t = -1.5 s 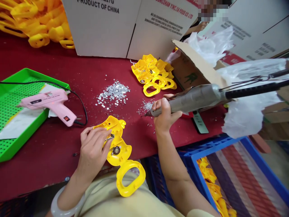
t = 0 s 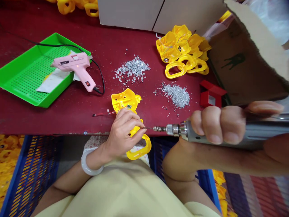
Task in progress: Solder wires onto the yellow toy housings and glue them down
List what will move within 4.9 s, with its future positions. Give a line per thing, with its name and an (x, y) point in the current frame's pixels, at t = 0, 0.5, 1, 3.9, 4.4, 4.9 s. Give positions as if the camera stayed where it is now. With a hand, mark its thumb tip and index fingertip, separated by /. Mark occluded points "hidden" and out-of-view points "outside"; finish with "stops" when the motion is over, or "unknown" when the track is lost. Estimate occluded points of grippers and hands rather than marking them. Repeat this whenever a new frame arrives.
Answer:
yellow duck toy housing with loop handle and wires: (131, 124) (131, 123) (132, 122) (132, 122) (136, 116) (140, 115)
left hand: (145, 127)/(143, 129) (142, 128)/(142, 129) (131, 114)/(129, 103) (126, 106)/(125, 109) (109, 107)/(111, 98) (116, 117)/(117, 105)
right hand: outside/(269, 111) (279, 138)/(257, 116) (249, 120)/(243, 108) (214, 96)/(223, 87) (233, 118)/(249, 115) (154, 138)/(156, 137)

